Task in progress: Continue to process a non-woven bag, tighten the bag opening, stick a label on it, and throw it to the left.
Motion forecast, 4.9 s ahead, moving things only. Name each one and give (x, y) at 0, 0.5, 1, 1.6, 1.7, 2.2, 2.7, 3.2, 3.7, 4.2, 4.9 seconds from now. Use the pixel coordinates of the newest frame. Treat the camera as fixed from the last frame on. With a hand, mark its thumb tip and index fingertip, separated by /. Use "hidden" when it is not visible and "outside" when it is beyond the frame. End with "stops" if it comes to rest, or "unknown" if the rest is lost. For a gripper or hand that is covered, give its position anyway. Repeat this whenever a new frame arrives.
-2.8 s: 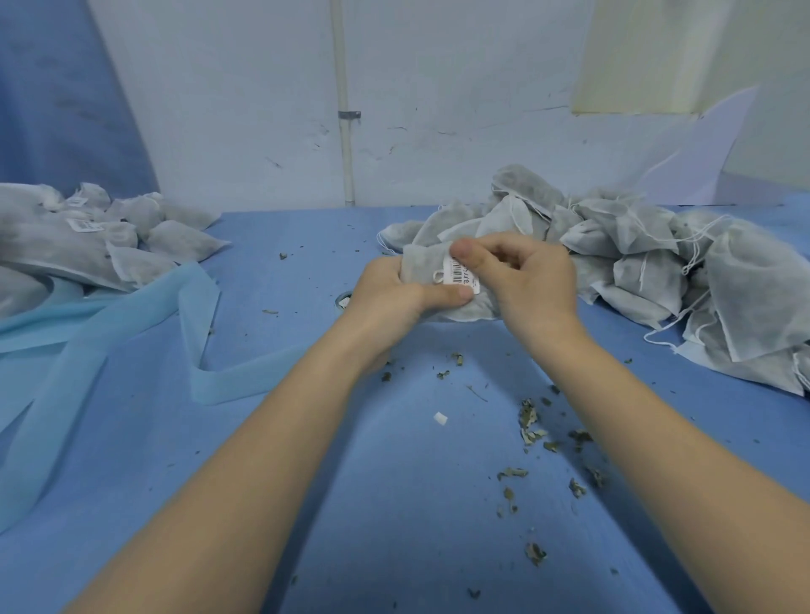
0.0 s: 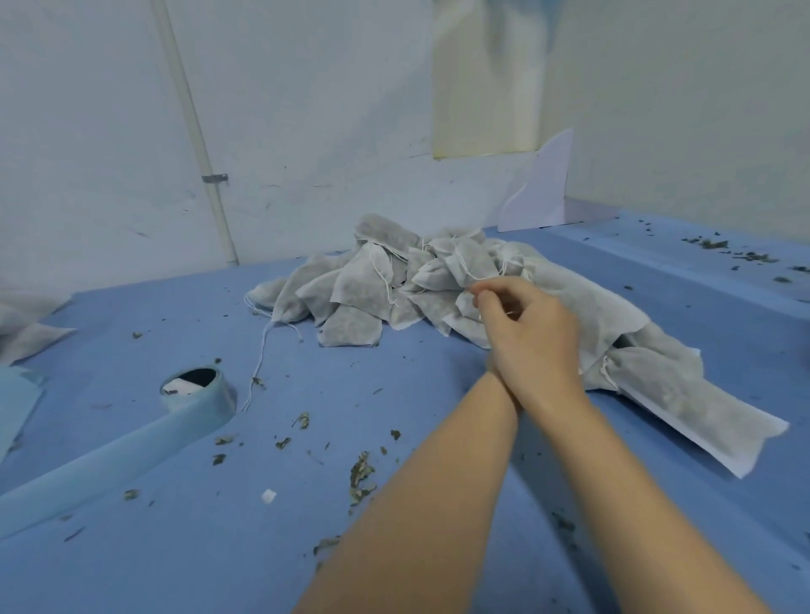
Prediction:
white non-woven drawstring bag: hidden (557, 294) (434, 338) (302, 420) (234, 440) (253, 467) (232, 460) (213, 463) (232, 465) (198, 466) (191, 476)
right hand: (488, 292)/(468, 285) (534, 287)/(547, 298) (484, 288)/(481, 297) (370, 366)/(390, 397) (362, 368)/(374, 399) (411, 329)/(414, 380) (391, 359)/(365, 338) (380, 382)/(335, 339) (357, 367)/(366, 365) (361, 354)/(362, 385) (366, 369)/(352, 373)

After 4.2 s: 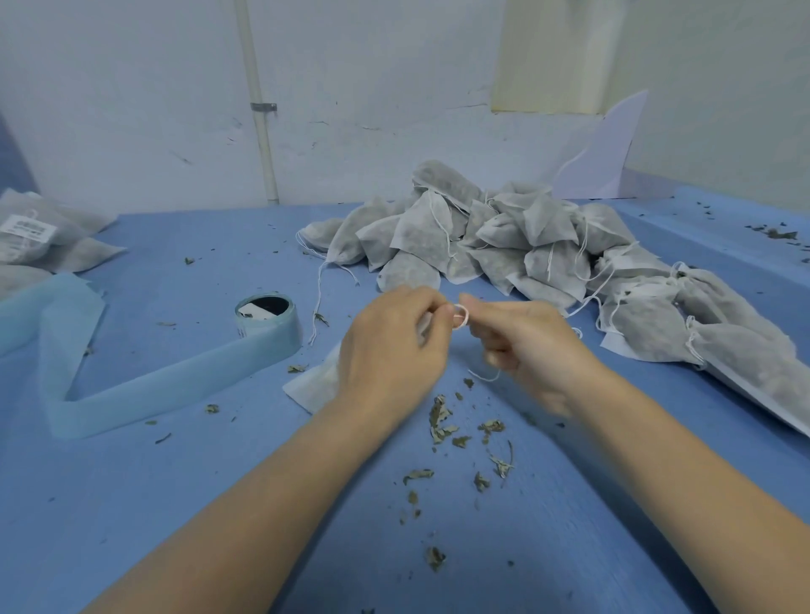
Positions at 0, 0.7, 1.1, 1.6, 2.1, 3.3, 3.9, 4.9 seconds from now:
white non-woven drawstring bag: (339, 377) (336, 383) (330, 383) (333, 382) (453, 404) (437, 327) (255, 250) (252, 277)
left hand: (447, 302)/(452, 318) (435, 299)/(440, 302) (450, 298)/(447, 294) (441, 286)/(448, 292) (400, 273)/(411, 276) (447, 276)/(454, 296) (233, 235)/(235, 234) (219, 253)/(207, 264)
right hand: (451, 296)/(452, 326) (458, 311)/(444, 313) (460, 307)/(454, 315) (452, 291)/(448, 299) (444, 283)/(453, 297) (444, 301)/(443, 299) (323, 315)/(326, 277) (283, 342)/(282, 313)

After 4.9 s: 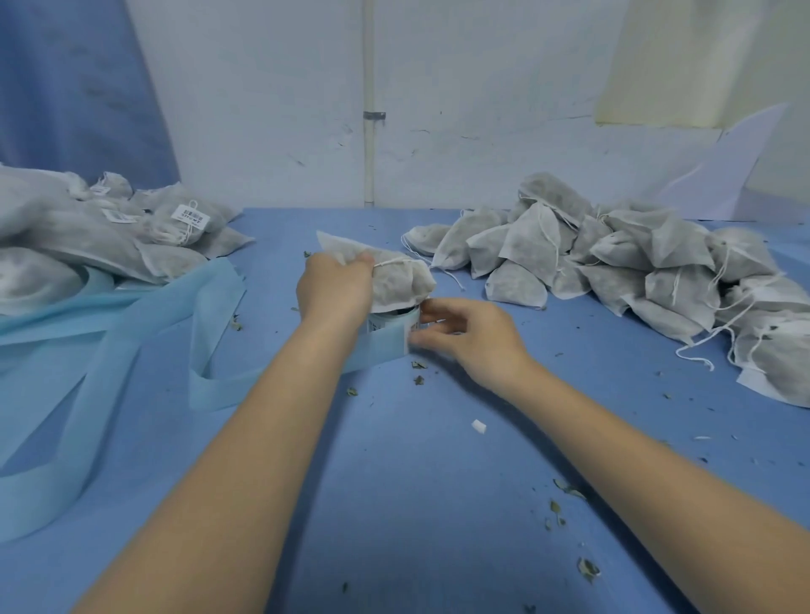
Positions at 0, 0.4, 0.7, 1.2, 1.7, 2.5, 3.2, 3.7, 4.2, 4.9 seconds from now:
white non-woven drawstring bag: (383, 275) (385, 275) (385, 277) (388, 276) (400, 248) (461, 257) (476, 263) (290, 153) (202, 304) (202, 304)
white barcode label: hidden hidden (412, 332) (424, 331) (424, 282) (468, 248) (485, 253) (299, 152) hidden hidden
left hand: (361, 250)/(346, 259) (359, 251)/(344, 262) (358, 253)/(346, 264) (359, 253)/(346, 266) (392, 225)/(379, 233) (473, 272)/(456, 236) (474, 235)/(475, 253) (376, 201)/(401, 199) (474, 262)/(510, 285) (527, 296)/(512, 276)
right hand: (408, 338)/(408, 310) (409, 328)/(417, 325) (408, 330)/(408, 308) (410, 324)/(430, 323) (414, 292)/(432, 281) (464, 241)/(483, 193) (488, 252)/(517, 207) (378, 174)/(386, 168) (471, 257)/(456, 241) (572, 305)/(568, 287)

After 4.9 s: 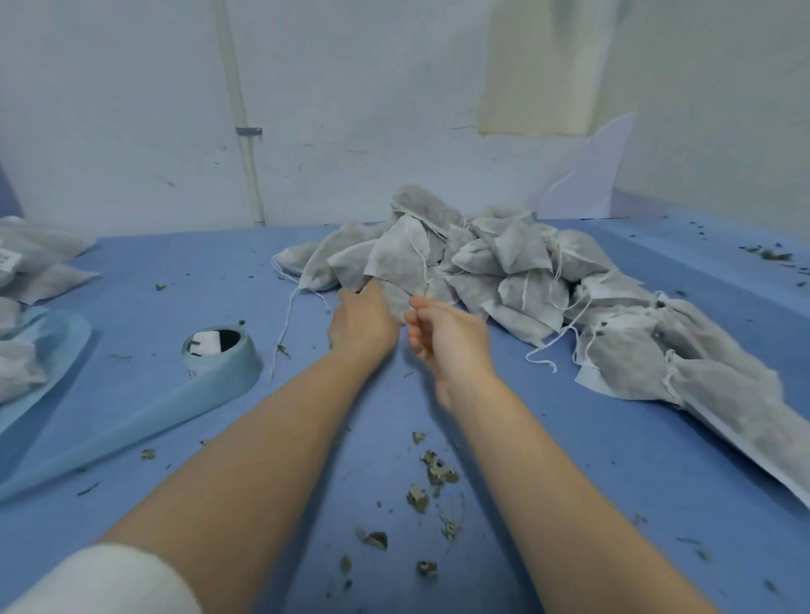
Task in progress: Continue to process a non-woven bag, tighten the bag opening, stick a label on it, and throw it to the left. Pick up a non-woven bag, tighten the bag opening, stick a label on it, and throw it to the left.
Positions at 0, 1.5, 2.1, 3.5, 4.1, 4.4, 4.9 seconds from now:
white non-woven drawstring bag: (395, 301) (283, 377) (239, 412) (270, 442) (272, 448) (232, 425) (224, 424)
left hand: (389, 313)/(377, 293) (412, 349)/(397, 307) (374, 322)/(365, 343) (324, 321)/(342, 343) (335, 321)/(349, 338) (342, 321)/(350, 334) (322, 319)/(322, 333)
right hand: (418, 321)/(407, 304) (398, 301)/(426, 349) (395, 299)/(400, 353) (330, 327)/(346, 322) (341, 342)/(336, 350) (354, 334)/(367, 345) (346, 329)/(354, 341)

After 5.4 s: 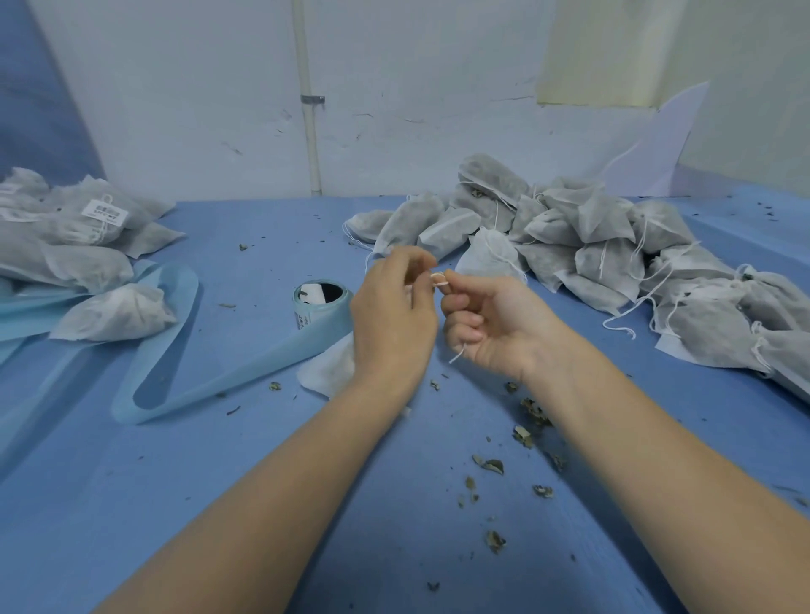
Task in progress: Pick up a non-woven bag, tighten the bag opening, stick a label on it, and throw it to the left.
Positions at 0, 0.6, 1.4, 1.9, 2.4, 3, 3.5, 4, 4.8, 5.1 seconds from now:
white non-woven drawstring bag: (338, 366) (339, 366) (441, 367) (469, 322) (441, 323) (411, 282) (322, 239) (336, 258) (342, 259) (337, 235)
white barcode label: hidden hidden hidden hidden hidden hidden hidden hidden (343, 326) (344, 299)
left hand: (420, 272)/(433, 262) (434, 262)/(434, 267) (392, 240)/(403, 242) (484, 287)/(467, 306) (434, 279)/(432, 295) (401, 275)/(403, 269) (293, 229)/(287, 227) (304, 247)/(296, 246) (309, 253)/(305, 250) (316, 225)/(311, 219)
right hand: (437, 277)/(438, 284) (442, 259)/(441, 271) (428, 259)/(436, 268) (510, 239)/(520, 255) (440, 297)/(445, 297) (436, 245)/(431, 244) (317, 332)/(330, 269) (324, 338)/(327, 302) (338, 324)/(358, 323) (333, 303)/(356, 296)

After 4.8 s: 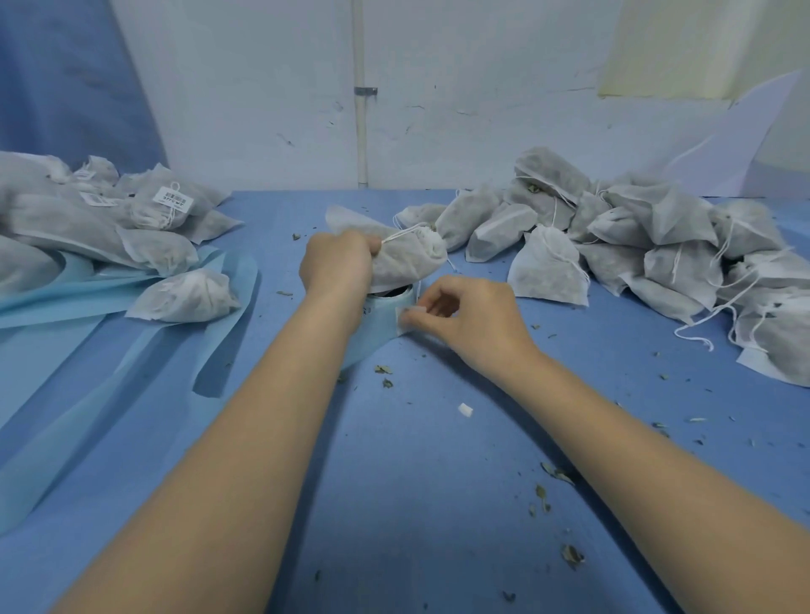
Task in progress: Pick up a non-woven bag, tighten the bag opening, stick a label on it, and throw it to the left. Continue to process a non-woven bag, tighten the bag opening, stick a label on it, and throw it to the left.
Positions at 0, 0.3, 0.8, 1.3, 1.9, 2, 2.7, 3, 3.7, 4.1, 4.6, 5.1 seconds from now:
white non-woven drawstring bag: (397, 252) (396, 228) (455, 234) (460, 233) (455, 232) (454, 233) (264, 218) (162, 210) stops
white non-woven drawstring bag: (549, 267) (549, 267) (549, 267) (549, 267) (549, 267) (549, 267) (549, 267) (549, 267) (574, 248) (588, 268) (548, 269) (545, 273)
white barcode label: (404, 320) (415, 293) (469, 240) (472, 232) (453, 215) (451, 216) hidden hidden hidden (164, 193) stops
left hand: (370, 245)/(364, 242) (380, 217)/(376, 210) (453, 234)/(460, 217) (478, 266)/(468, 219) (441, 192)/(447, 205) (439, 197)/(441, 208) unknown
right hand: (396, 318)/(418, 318) (402, 296)/(426, 290) (452, 235)/(476, 224) (470, 205)/(473, 199) (459, 228)/(497, 176) (459, 229)/(508, 194) unknown

